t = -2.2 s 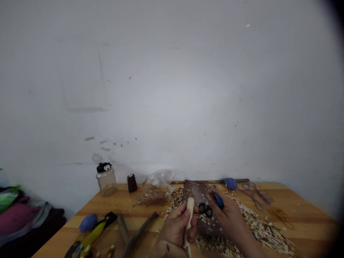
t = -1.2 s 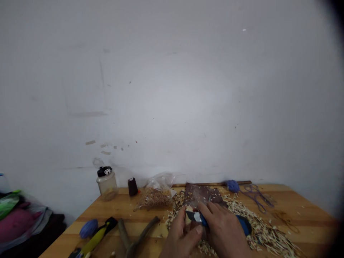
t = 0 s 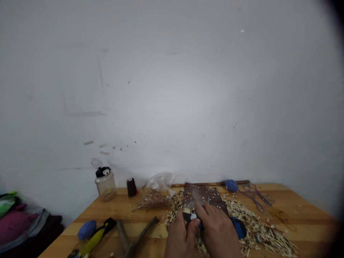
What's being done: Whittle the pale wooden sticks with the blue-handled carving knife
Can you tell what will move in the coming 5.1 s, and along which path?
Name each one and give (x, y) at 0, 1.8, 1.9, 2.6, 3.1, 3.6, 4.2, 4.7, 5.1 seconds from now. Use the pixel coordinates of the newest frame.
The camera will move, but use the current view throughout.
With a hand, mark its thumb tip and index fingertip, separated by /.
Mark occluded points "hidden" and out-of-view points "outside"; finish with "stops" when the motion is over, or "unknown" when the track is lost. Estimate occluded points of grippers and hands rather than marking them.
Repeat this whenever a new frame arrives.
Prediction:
pale wooden stick: (187, 212) hidden (188, 212) (185, 217) (185, 217) (187, 214) (187, 213) (190, 218) (190, 219)
blue-handled carving knife: (199, 220) (202, 223) (201, 223) (200, 215) (204, 221) (199, 221) (198, 221) (215, 208) (215, 217)
right hand: (206, 219)/(195, 206) (207, 222)/(193, 212) (206, 220)/(193, 211) (210, 217)/(200, 210) (203, 221)/(193, 211) (206, 220)/(193, 210) (206, 220)/(193, 211) (211, 207)/(204, 203) (204, 214)/(198, 215)

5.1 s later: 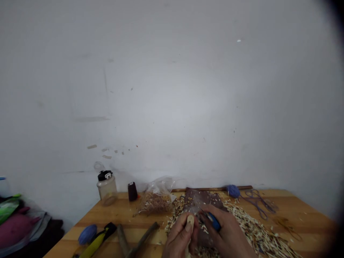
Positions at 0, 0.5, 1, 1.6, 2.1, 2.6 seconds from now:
pale wooden stick: (190, 224) hidden hidden (188, 217) (187, 216) (189, 223)
blue-handled carving knife: (214, 222) (211, 226) (205, 228) (203, 228) (199, 227) (215, 213)
right hand: (203, 219)/(198, 220) (204, 226)/(194, 221) (211, 229)/(198, 220) (209, 227)/(196, 218) (207, 224)/(195, 216) (217, 217)/(207, 208)

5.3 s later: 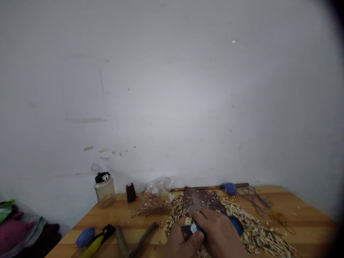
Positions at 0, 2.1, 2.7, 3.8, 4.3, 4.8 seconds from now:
left hand: (200, 233)/(198, 229) (201, 232)/(198, 223) (197, 224)/(194, 226) (195, 222)/(197, 227) (199, 232)/(196, 218) (197, 227)/(194, 216)

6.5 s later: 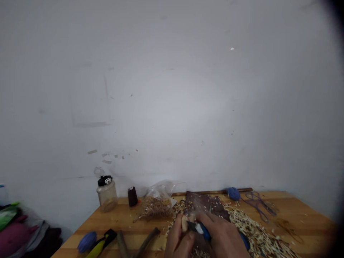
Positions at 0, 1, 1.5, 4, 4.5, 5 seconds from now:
pale wooden stick: (184, 224) (188, 224) (189, 224) (188, 222) (190, 220) (191, 218)
blue-handled carving knife: (205, 232) (204, 224) (206, 235) (210, 228) (205, 230) (206, 230)
right hand: (205, 233)/(196, 225) (215, 225)/(202, 212) (210, 232)/(196, 225) (211, 234)/(197, 221) (210, 229)/(199, 218) (209, 228)/(201, 219)

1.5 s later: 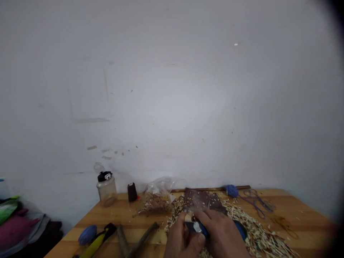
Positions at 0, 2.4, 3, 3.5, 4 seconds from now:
blue-handled carving knife: (204, 229) (208, 223) (204, 225) stops
left hand: (201, 233)/(196, 217) (187, 213)/(194, 219) unknown
right hand: (208, 227)/(194, 220) (209, 229)/(196, 216) (208, 224)/(197, 213) (207, 223)/(199, 214) (208, 224)/(197, 213)

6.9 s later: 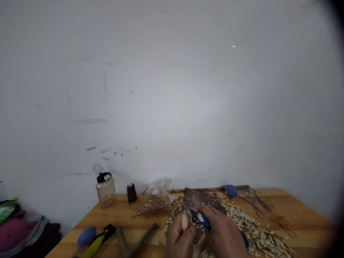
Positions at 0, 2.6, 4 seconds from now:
blue-handled carving knife: (205, 221) (204, 229) (199, 229)
right hand: (210, 224)/(197, 215) (206, 228)/(196, 219) (210, 226)/(198, 224)

